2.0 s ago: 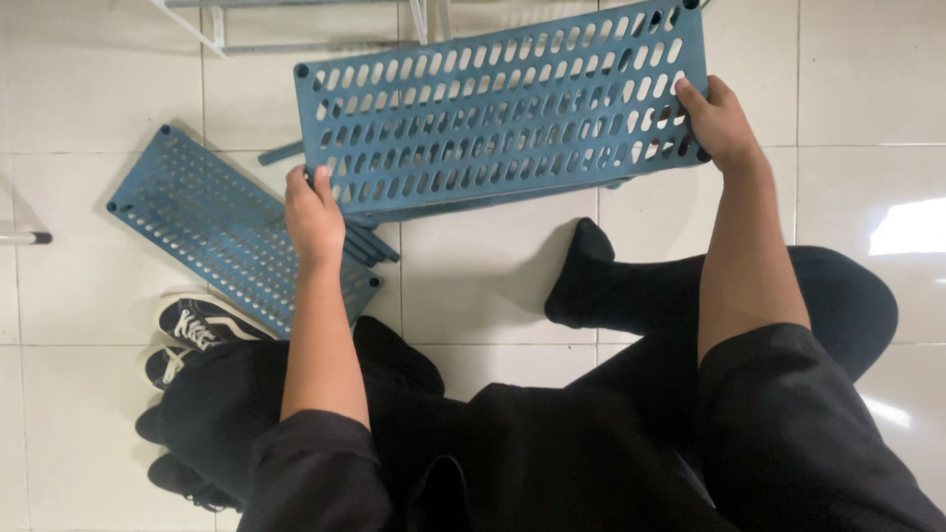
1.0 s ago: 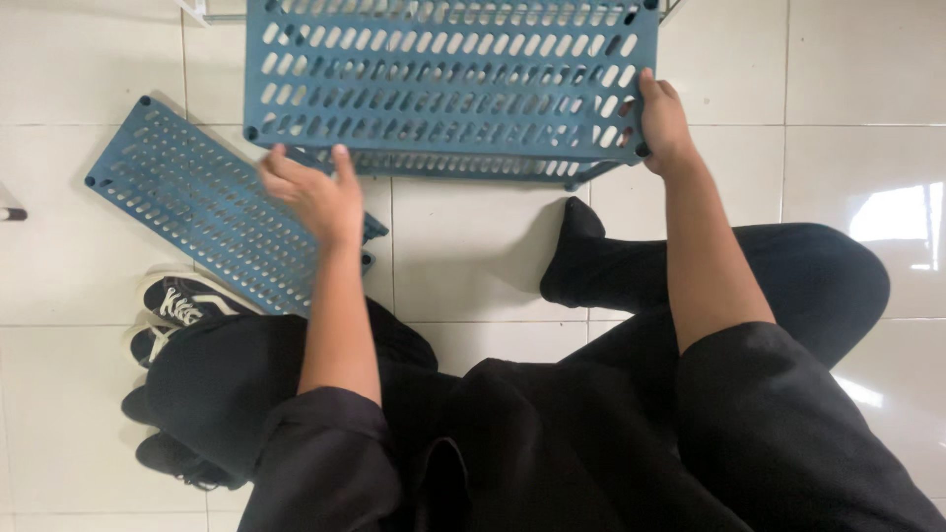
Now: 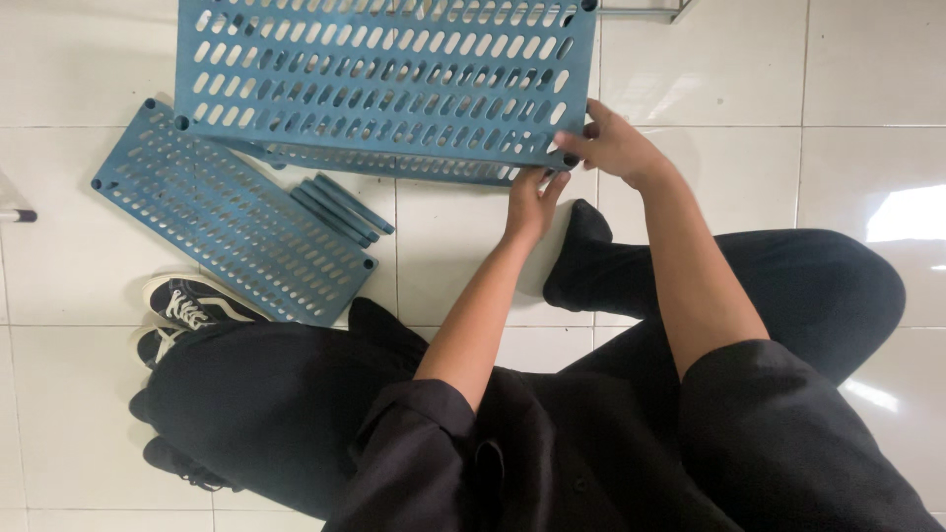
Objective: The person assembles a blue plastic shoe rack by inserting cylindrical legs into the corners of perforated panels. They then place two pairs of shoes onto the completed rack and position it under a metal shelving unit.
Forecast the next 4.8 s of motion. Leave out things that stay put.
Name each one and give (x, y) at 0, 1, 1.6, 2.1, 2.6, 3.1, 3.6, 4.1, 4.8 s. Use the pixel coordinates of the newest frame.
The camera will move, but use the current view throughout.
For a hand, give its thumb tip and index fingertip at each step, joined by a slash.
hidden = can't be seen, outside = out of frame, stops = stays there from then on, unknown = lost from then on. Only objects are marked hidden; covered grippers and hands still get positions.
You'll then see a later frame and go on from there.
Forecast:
blue plastic shoe rack: (384, 71) (380, 71) (382, 75) (378, 89) (400, 115) (395, 102) (330, 135) (325, 147) (306, 145)
left hand: (566, 176)/(560, 161) (557, 171)/(556, 164) (561, 180)/(549, 169) (563, 192)/(553, 179) (562, 228)/(557, 217) (512, 212)/(507, 203) (242, 200)/(296, 212) (244, 204)/(249, 196) (430, 204)/(370, 131)
right hand: (558, 138)/(570, 107) (556, 107)/(572, 149) (570, 118)/(553, 138) (609, 75)/(623, 66) (606, 80)/(593, 97) (597, 41)/(577, 54) (467, 87)/(445, 106) (460, 110)/(431, 126) (443, 144)/(413, 135)

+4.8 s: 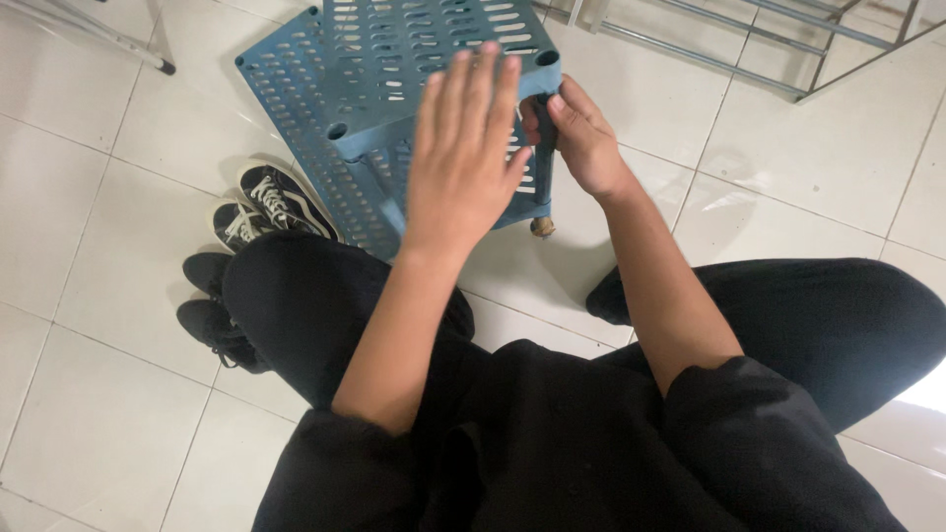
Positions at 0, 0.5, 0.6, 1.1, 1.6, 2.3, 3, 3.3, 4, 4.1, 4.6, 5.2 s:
blue plastic shoe rack: (432, 66) (437, 67) (460, 72) (464, 75) (456, 75) (468, 67) (478, 65) (511, 71) (485, 51) stops
blue plastic tube leg: (434, 148) (434, 148) (434, 148) (434, 148) (434, 148) (434, 148) (434, 148) (434, 148) (434, 148) (434, 148) (445, 158) (485, 197)
left hand: (528, 149)/(507, 56) (532, 160)/(502, 101) (465, 160)/(404, 121) (450, 164)/(443, 160) (492, 192)/(486, 192) (532, 194)/(485, 167) (553, 185)/(509, 154) (485, 197)/(450, 168) (418, 186)/(410, 171) (426, 193)/(414, 173) (428, 198)/(413, 172) (420, 153)/(400, 118)
right hand: (556, 96)/(527, 84) (577, 74)/(551, 106) (585, 71)/(563, 95) (602, 89)/(581, 106) (612, 90)/(594, 99) (572, 116)/(637, 92) (584, 114)/(587, 128) (655, 99)/(660, 117) (454, 187)/(448, 173) (452, 196)/(446, 180) (468, 199)/(469, 182) (522, 240)/(509, 208)

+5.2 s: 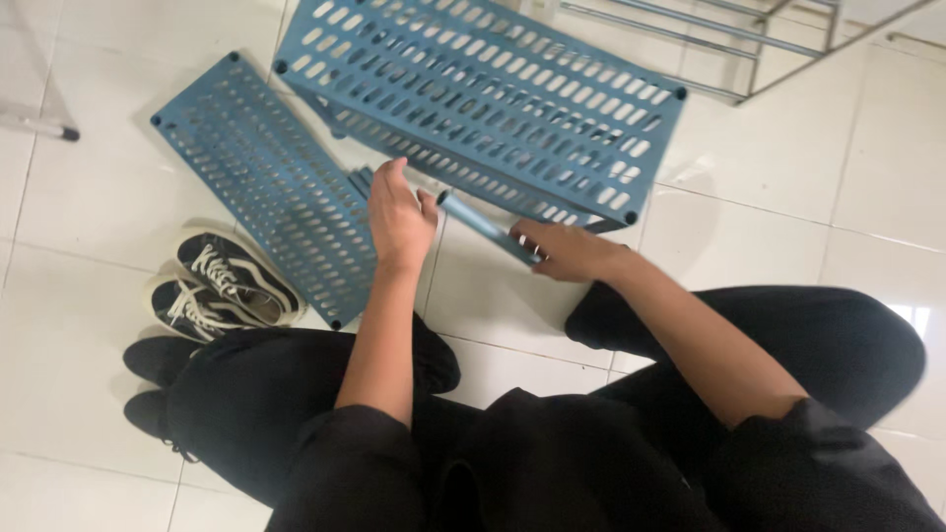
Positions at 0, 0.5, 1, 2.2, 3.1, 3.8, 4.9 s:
blue plastic shoe rack: (480, 100) (480, 100) (507, 99) (504, 100) (479, 101) (479, 99) (481, 93)
blue plastic tube leg: (491, 229) (667, 174) (664, 202) (682, 209) (669, 209) (663, 201) (676, 194)
left hand: (422, 192)/(401, 159) (575, 235)/(588, 201) (625, 230)/(611, 201) (623, 230)/(620, 186) (606, 220)/(608, 170) (607, 218)/(608, 165) (616, 213)/(616, 161)
right hand: (534, 269)/(516, 238) (636, 217)/(640, 194) (642, 225)/(643, 210) (679, 173)/(667, 185) (652, 220)/(664, 193) (639, 214)/(668, 208) (653, 211)/(672, 203)

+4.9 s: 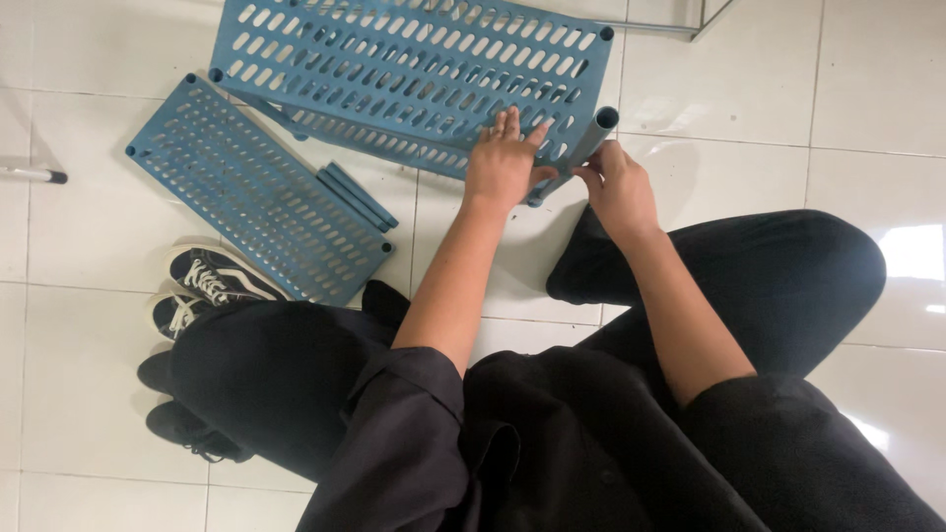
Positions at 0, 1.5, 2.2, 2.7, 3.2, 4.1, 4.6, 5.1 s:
blue plastic shoe rack: (411, 74) (535, 63) (597, 77) (597, 77) (597, 77) (597, 77) (597, 77) (582, 70)
blue plastic tube leg: (587, 143) (742, 91) stops
blue plastic tube leg: (364, 194) (364, 194) (364, 194) (364, 194) (364, 194) (254, 116) (99, 100) (267, 104)
left hand: (551, 176)/(545, 123) (370, 157)/(317, 119) (331, 167)/(328, 142) (325, 185)/(313, 164) (325, 187)/(308, 170) (334, 186)/(320, 174) (286, 153)/(274, 132) (384, 175)/(358, 133)
right hand: (578, 167)/(595, 156) (560, 157)/(578, 119) (370, 187)/(351, 168) (364, 182)/(366, 163) (363, 170)/(363, 137) (360, 185)/(367, 167) (302, 211)/(311, 192) (392, 146)/(409, 131)

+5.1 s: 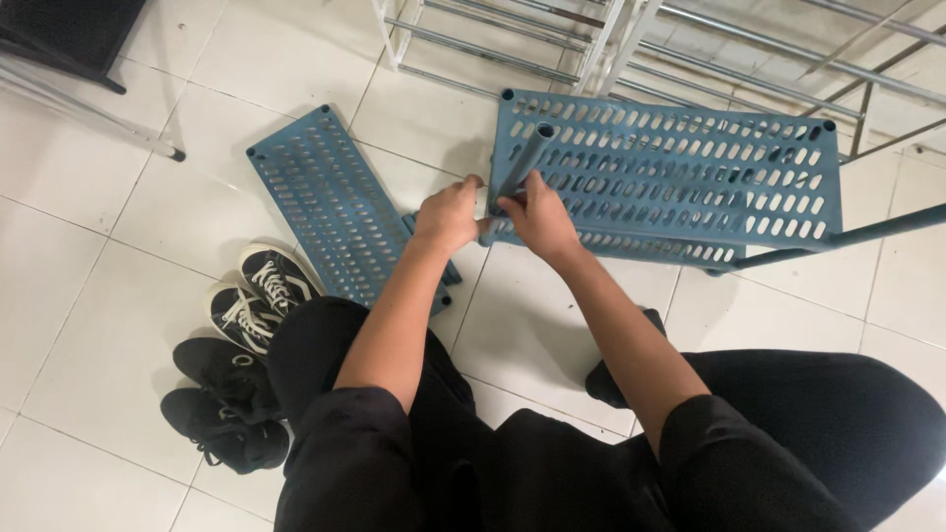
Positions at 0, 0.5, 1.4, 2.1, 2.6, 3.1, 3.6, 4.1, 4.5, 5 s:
blue plastic shoe rack: (665, 174) (665, 177) (663, 176) (668, 174) (662, 182) (667, 180) (674, 188) (677, 187) (679, 197) (679, 197)
blue plastic tube leg: (523, 167) (503, 190) (509, 187) (513, 185) (511, 186) (510, 186) (505, 173) (501, 171) (536, 303) (536, 303)
left hand: (489, 224)/(477, 184) (496, 224)/(490, 188) (499, 218)/(495, 180) (499, 221)/(494, 186) (496, 224)/(494, 197) (498, 222)/(486, 158) (501, 213)/(492, 194) (502, 204)/(497, 184) (474, 234)/(463, 190) (420, 245)/(420, 232)
right hand: (506, 202)/(522, 193) (494, 213)/(511, 179) (494, 199)/(525, 182) (511, 202)/(518, 183) (503, 207)/(507, 183) (505, 211)/(510, 189) (503, 205)/(514, 188) (502, 202)/(510, 187) (516, 223)/(533, 219) (473, 278)/(465, 264)

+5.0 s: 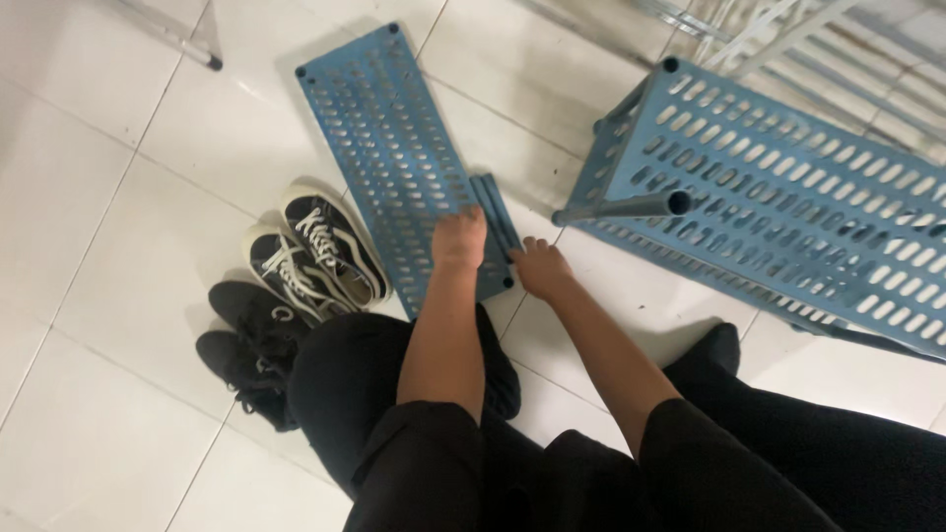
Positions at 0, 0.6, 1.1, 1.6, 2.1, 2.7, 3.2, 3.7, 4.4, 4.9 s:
blue plastic shoe rack: (798, 214) (798, 214) (798, 214) (798, 214) (802, 278) (800, 281) (796, 280) (813, 280) stops
blue plastic tube leg: (503, 214) (504, 216) (599, 308) (843, 389) (739, 223) (697, 214) (709, 220) (702, 221) (696, 210) (696, 208)
left hand: (471, 231)/(472, 216) (471, 234)/(473, 207) (513, 195)/(531, 162) (559, 284)/(568, 290) (609, 216)/(611, 165) (615, 212)/(610, 174) (612, 209)/(610, 177) (615, 210)/(617, 163) (612, 206)/(618, 156) (612, 198)/(619, 149)
right hand: (523, 272)/(516, 255) (526, 265)/(529, 241) (559, 315)/(559, 292) (671, 285)/(686, 264) (631, 195)/(640, 177) (621, 201)/(632, 184) (636, 198)/(658, 167) (629, 190)/(667, 166) (624, 183)/(667, 177) (629, 185)/(660, 169)

